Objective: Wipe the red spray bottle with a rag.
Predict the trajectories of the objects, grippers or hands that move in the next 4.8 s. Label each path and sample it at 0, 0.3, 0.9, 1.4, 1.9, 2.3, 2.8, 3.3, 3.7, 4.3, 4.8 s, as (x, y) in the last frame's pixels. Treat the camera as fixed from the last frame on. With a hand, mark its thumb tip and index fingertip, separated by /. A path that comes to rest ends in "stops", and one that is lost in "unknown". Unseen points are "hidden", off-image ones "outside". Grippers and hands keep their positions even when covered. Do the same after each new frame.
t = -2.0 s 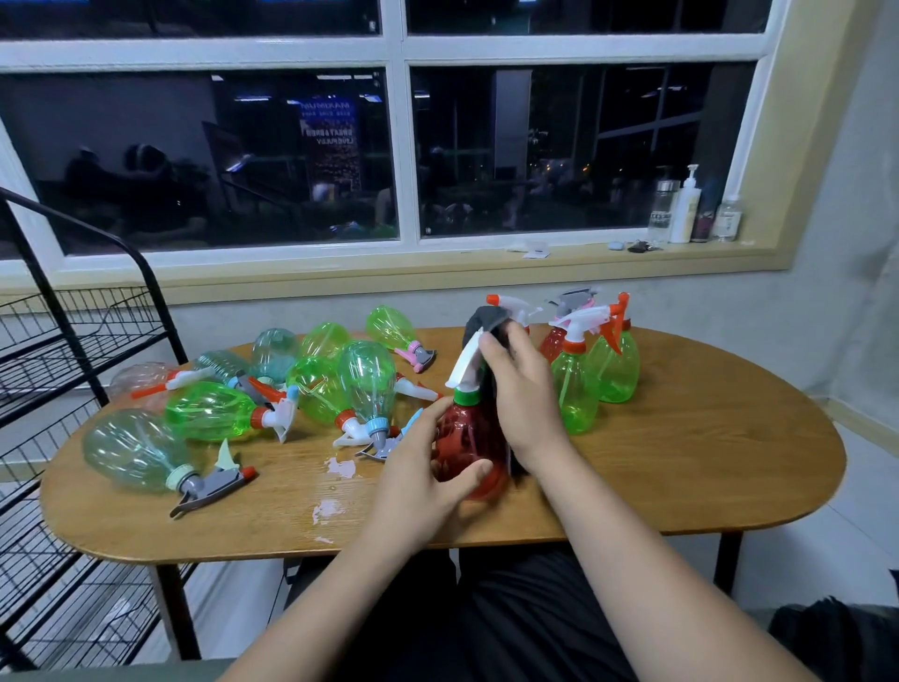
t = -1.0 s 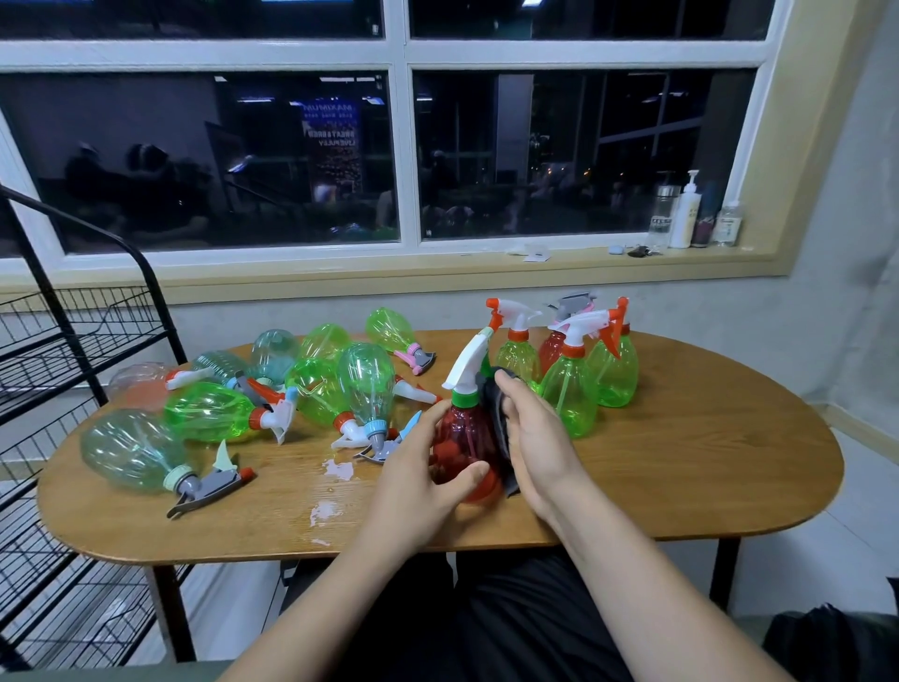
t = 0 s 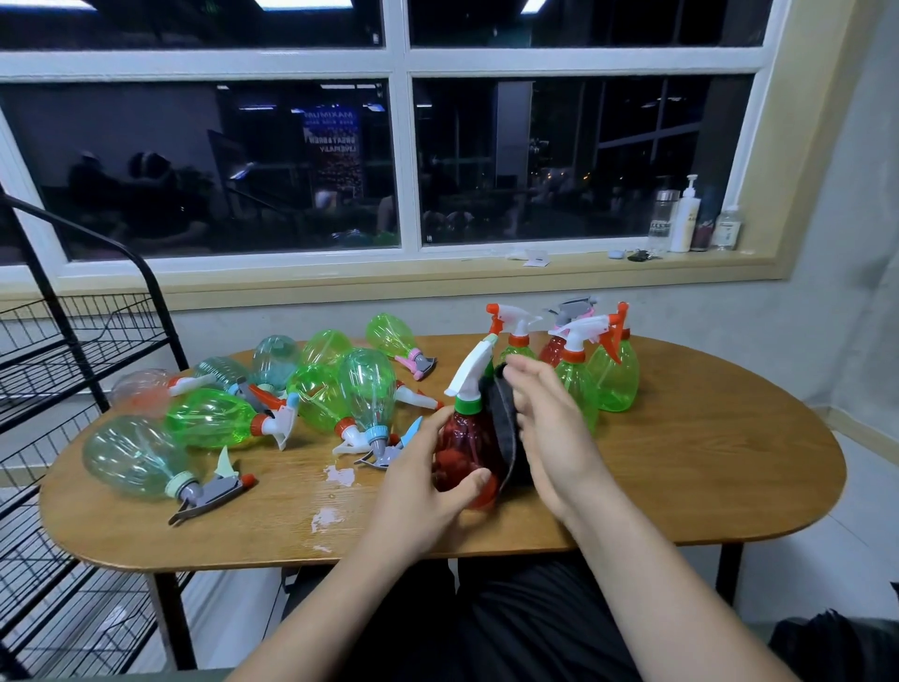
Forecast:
dark gray rag: (507, 429) (497, 426) (497, 437) (507, 439) (509, 428) (515, 443) (504, 411) (500, 407) (492, 391) (499, 410) (492, 420)
left hand: (488, 472)/(461, 405) (488, 472)/(458, 404) (488, 470)/(459, 403) (484, 469)/(455, 403) (479, 471)/(456, 405) (499, 474)/(456, 404) (467, 459)/(463, 411) (484, 457)/(462, 406) (483, 460)/(461, 409) (492, 452)/(463, 406) (495, 453)/(460, 405)
right hand: (505, 371)/(496, 363) (464, 373)/(487, 326) (488, 380)/(508, 334) (510, 381)/(517, 354) (505, 370)/(503, 343) (522, 398)/(509, 383) (512, 390)/(511, 354) (487, 431)/(497, 376) (476, 418)/(492, 356) (507, 401)/(514, 362) (520, 400)/(504, 371)

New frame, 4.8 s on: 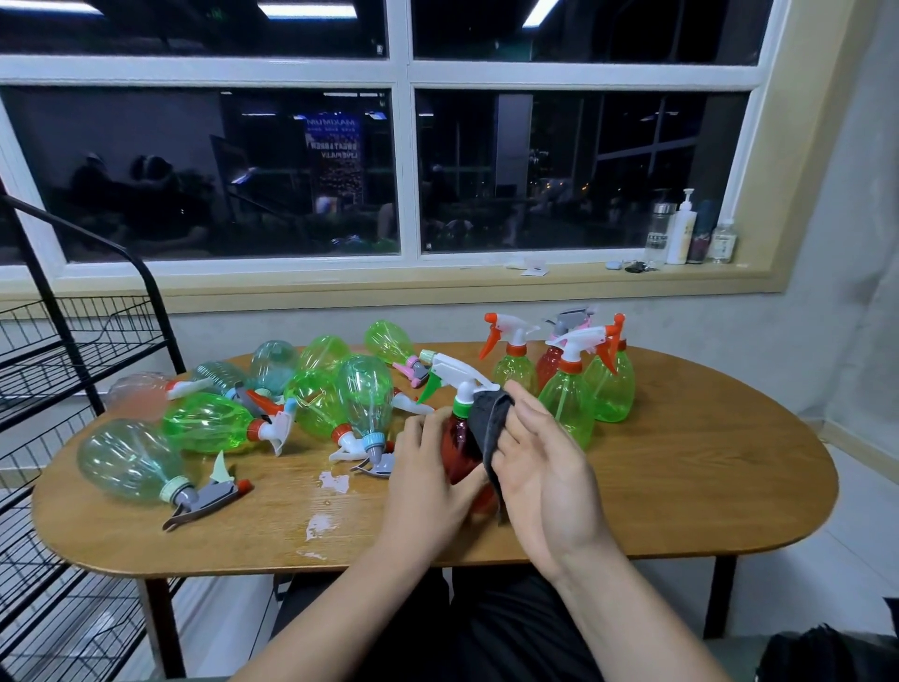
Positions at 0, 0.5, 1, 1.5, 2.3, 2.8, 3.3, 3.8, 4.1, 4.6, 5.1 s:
dark gray rag: (489, 429) (508, 421) (500, 408) (508, 426) (527, 452) (495, 416) (497, 410) (499, 440) (539, 472) (547, 480) (543, 472)
left hand: (491, 462)/(457, 413) (467, 454)/(466, 422) (482, 451)/(465, 408) (474, 459)/(466, 440) (475, 446)/(466, 401) (462, 444)/(454, 409) (491, 462)/(461, 412) (483, 458)/(454, 403) (487, 454)/(453, 402) (486, 460)/(454, 402) (474, 457)/(453, 415)
right hand: (517, 410)/(501, 380) (513, 402)/(520, 366) (479, 426)/(499, 362) (440, 463)/(461, 384) (496, 452)/(495, 425) (486, 432)/(487, 408) (482, 424)/(507, 367) (505, 405)/(509, 369) (492, 435)/(504, 400) (485, 434)/(494, 391) (471, 435)/(490, 382)

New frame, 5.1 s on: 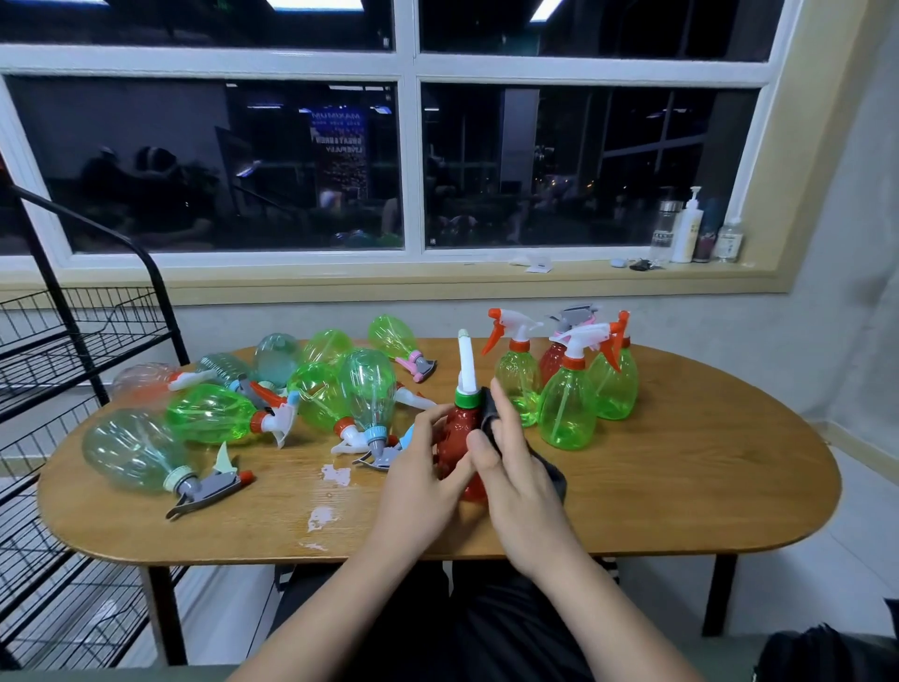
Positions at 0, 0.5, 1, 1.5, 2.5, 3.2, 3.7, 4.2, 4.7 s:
dark gray rag: (545, 467) (543, 459) (494, 417) (548, 475) (554, 477) (539, 473) (542, 474) stops
right hand: (474, 429)/(493, 377) (468, 420)/(491, 364) (483, 408)/(502, 361) (475, 434)/(495, 398) (480, 434)/(493, 410) (454, 474)/(492, 410) (480, 413)/(520, 362) (472, 446)/(512, 399) (482, 428)/(505, 379)

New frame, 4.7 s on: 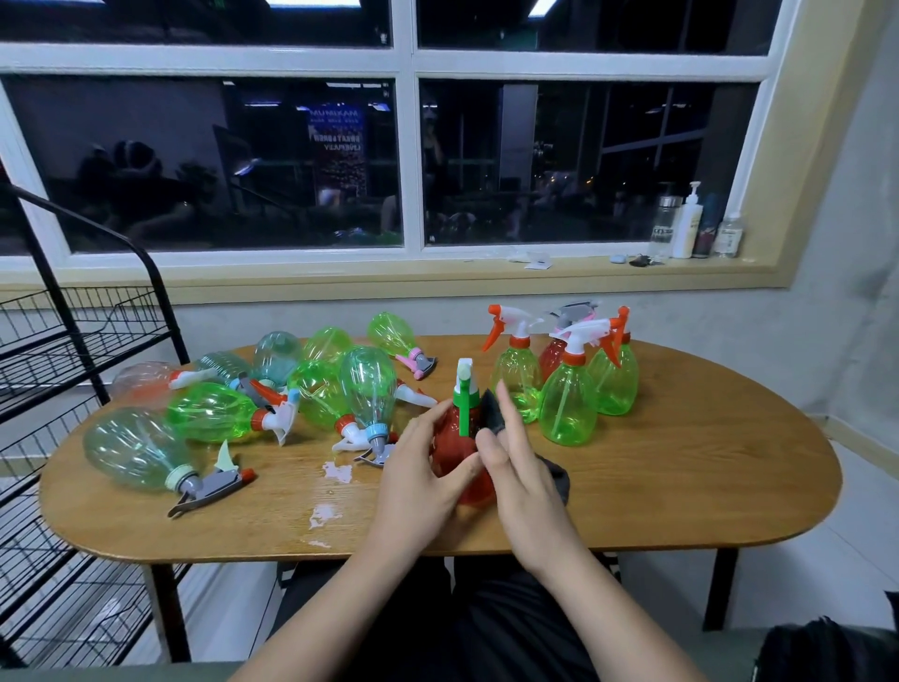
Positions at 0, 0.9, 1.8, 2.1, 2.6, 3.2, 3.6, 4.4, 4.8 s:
red spray bottle with white head and green trigger: (458, 443) (461, 441) (463, 441) (462, 439) (463, 435) (469, 396) (475, 395) (534, 377) (537, 391)
dark gray rag: (549, 471) (547, 472) (567, 475) (546, 466) (503, 452) (487, 473) (494, 475) (501, 469) (501, 469)
left hand: (483, 452)/(459, 400) (485, 453)/(454, 396) (496, 462)/(454, 398) (484, 460)/(463, 407) (497, 463)/(450, 406) (500, 416)/(446, 373) (507, 418)/(463, 371) (559, 401)/(519, 355) (558, 420)/(521, 366)
right hand: (482, 424)/(505, 375) (483, 436)/(497, 400) (492, 404)/(502, 372) (476, 433)/(496, 392) (520, 423)/(512, 413) (544, 415)/(497, 417) (559, 410)/(520, 404) (541, 443)/(519, 437) (539, 443)/(520, 436)

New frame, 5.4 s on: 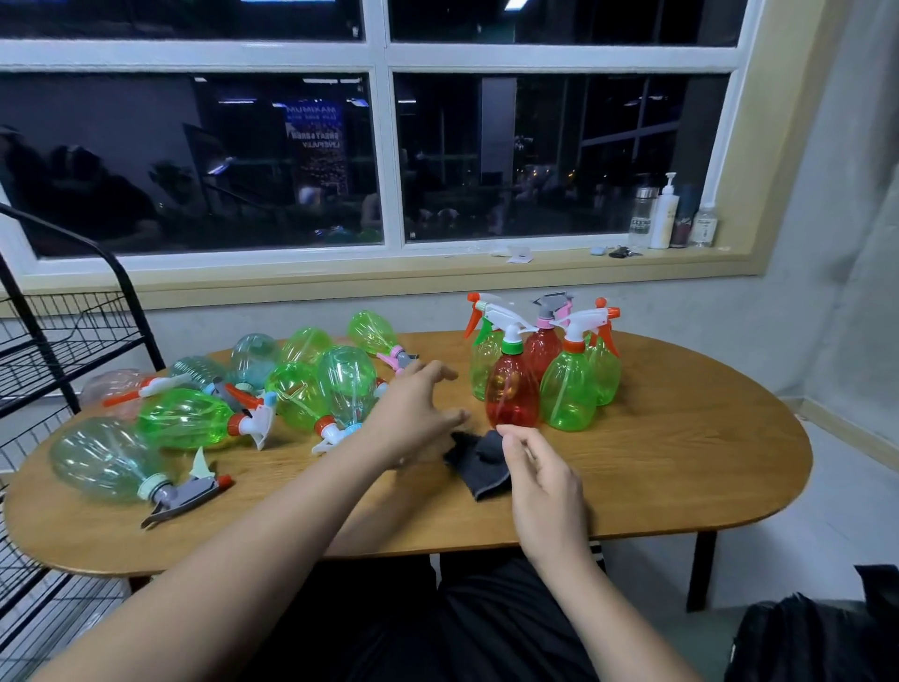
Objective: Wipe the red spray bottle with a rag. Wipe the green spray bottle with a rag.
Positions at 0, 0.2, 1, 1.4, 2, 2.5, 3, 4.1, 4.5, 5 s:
dark gray rag: (480, 463) (480, 463) (480, 463) (480, 463) (478, 468) (486, 456) (494, 435) (499, 463) (506, 444) (505, 454)
pale green spray bottle with gray head and blue trigger: (348, 384) (348, 384) (347, 384) (355, 375) (448, 412) (445, 412) (434, 407) (437, 419) stops
left hand: (466, 413)/(453, 377) (408, 416)/(402, 396) (373, 434)/(338, 367) (379, 429)/(339, 346) (487, 441)/(447, 384) (459, 428)/(447, 373) (465, 436)/(426, 373) (456, 398)/(438, 373) stops
right hand: (514, 437)/(497, 434) (512, 436)/(494, 433) (508, 440)/(492, 436) (509, 440)/(493, 434) (489, 443)/(484, 426) (466, 461)/(468, 426) (489, 464)/(502, 408) (441, 524)/(453, 447) (445, 478)/(475, 416) (467, 500)/(479, 438)

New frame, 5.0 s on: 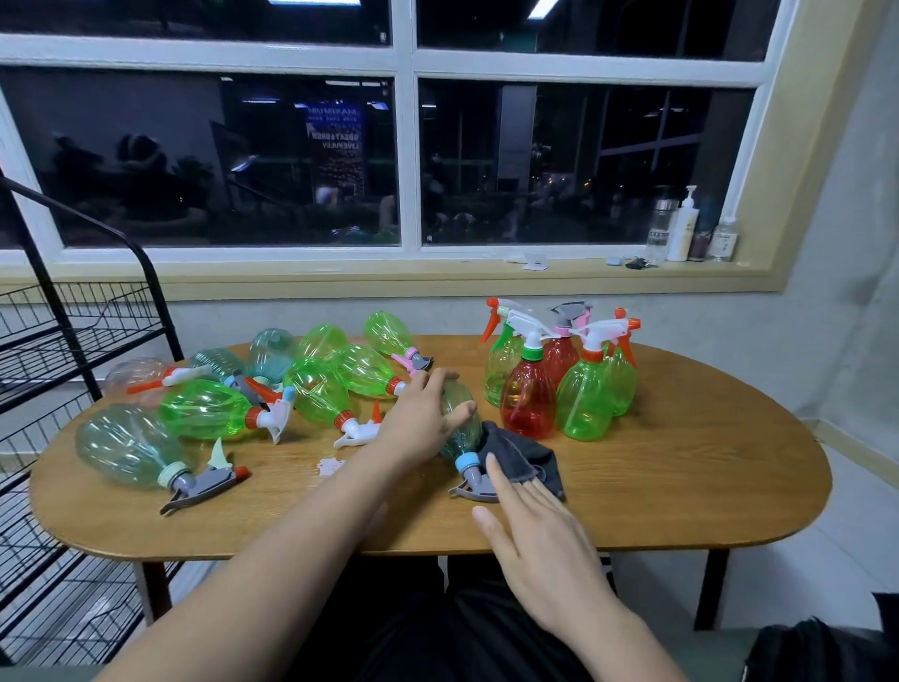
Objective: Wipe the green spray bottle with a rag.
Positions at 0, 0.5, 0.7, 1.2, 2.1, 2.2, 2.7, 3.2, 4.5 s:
dark gray rag: (521, 460) (527, 450) (525, 450) (538, 448) (582, 406) (564, 406) (504, 379) (488, 360) (497, 418)
pale green spray bottle with gray head and blue trigger: (459, 423) (454, 420) (453, 423) (453, 424) (473, 437) (476, 441) (466, 454) (466, 456) (471, 439)
left hand: (474, 401)/(455, 374) (465, 396)/(445, 372) (465, 399)/(450, 367) (444, 461)/(484, 439) (485, 412)/(491, 392) (489, 408)/(493, 394) (475, 416)/(482, 410) (472, 407)/(477, 394) (477, 397)/(475, 380)
right hand: (482, 504)/(495, 442) (517, 472)/(525, 434) (557, 457)/(552, 427) (567, 428)/(567, 402) (605, 362)/(621, 316) (593, 364)/(590, 328) (460, 402)/(474, 341) (466, 375)/(502, 322) (505, 361)/(480, 358)

